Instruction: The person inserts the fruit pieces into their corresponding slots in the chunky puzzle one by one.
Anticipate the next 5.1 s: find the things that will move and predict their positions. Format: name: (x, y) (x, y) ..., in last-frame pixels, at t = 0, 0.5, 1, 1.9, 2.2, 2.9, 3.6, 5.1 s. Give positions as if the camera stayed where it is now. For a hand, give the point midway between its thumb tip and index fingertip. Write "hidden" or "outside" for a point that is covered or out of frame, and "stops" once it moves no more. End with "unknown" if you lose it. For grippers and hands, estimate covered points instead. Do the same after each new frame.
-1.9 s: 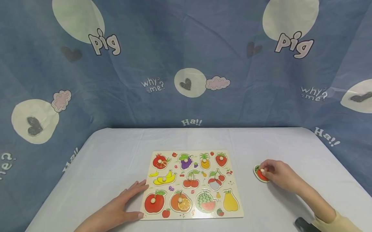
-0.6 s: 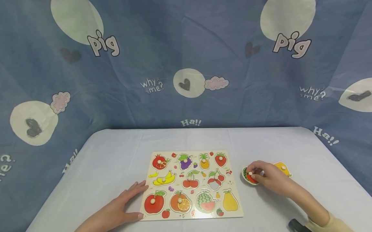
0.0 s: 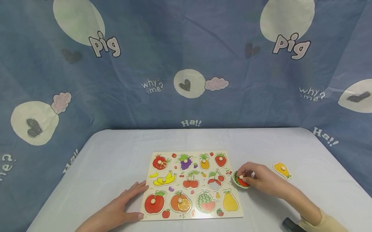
watermelon puzzle piece: (241, 179) (236, 181) (231, 182) (222, 186) (218, 187) (211, 193) (207, 201) (205, 202)
right hand: (235, 177) (229, 180) (224, 181) (214, 184) (211, 186) (204, 192) (200, 198) (198, 202)

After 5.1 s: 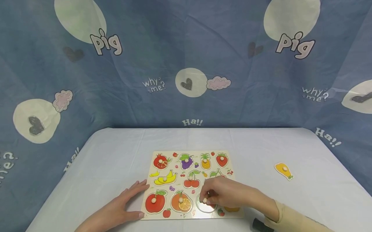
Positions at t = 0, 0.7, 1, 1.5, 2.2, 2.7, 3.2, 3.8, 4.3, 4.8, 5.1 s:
right hand: (199, 202) (198, 201) (199, 199) (202, 197) (213, 192) (222, 190) (232, 185) (241, 183) (250, 182) (260, 178) (264, 176)

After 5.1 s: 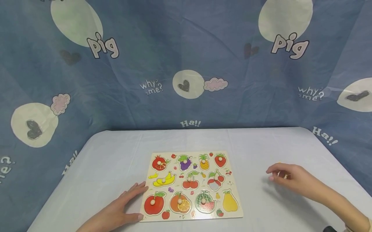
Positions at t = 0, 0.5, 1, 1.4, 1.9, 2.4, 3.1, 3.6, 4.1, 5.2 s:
yellow pear puzzle piece: (281, 169) (281, 169) (281, 169) (281, 169) (281, 168) (281, 169) (278, 168) (274, 169) (272, 171) (259, 176)
right hand: (262, 175) (271, 168) (273, 166) (273, 166) (273, 168) (273, 168) (270, 168) (267, 167) (264, 169) (251, 175)

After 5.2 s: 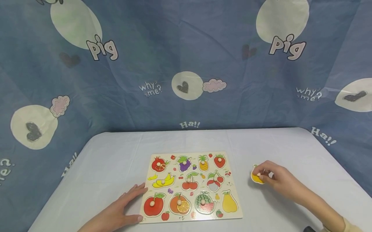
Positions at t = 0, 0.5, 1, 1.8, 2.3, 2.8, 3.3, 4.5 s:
yellow pear puzzle piece: (258, 176) (252, 181) (248, 186) (237, 195) (231, 202) stops
right hand: (250, 176) (245, 181) (240, 186) (229, 195) (225, 201) (222, 203) (221, 204) (219, 192)

